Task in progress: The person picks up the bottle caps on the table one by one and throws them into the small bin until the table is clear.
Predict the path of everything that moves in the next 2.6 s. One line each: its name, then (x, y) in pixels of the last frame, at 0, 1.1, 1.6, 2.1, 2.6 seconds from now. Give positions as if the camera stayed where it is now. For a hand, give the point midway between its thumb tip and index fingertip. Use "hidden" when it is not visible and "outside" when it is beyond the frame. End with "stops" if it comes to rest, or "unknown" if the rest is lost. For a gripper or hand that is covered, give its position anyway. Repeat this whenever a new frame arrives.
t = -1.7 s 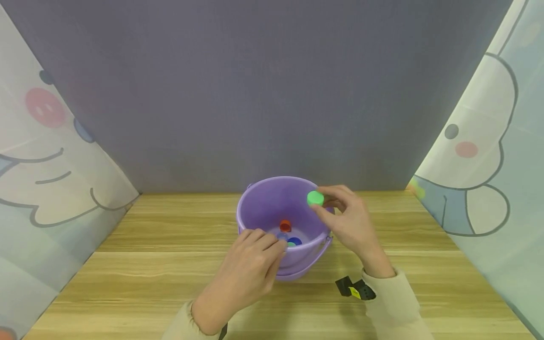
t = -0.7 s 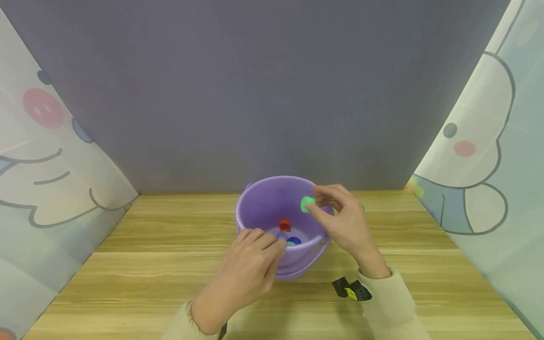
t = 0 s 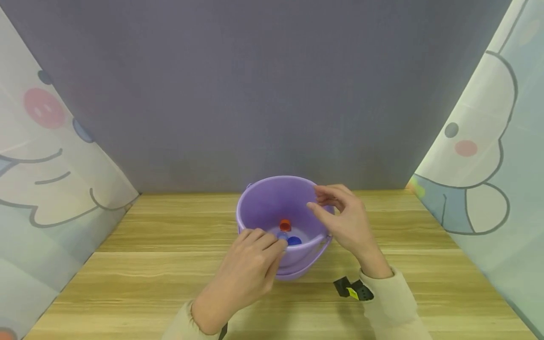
right hand: (312, 201) (322, 196) (333, 189) (342, 181) unknown

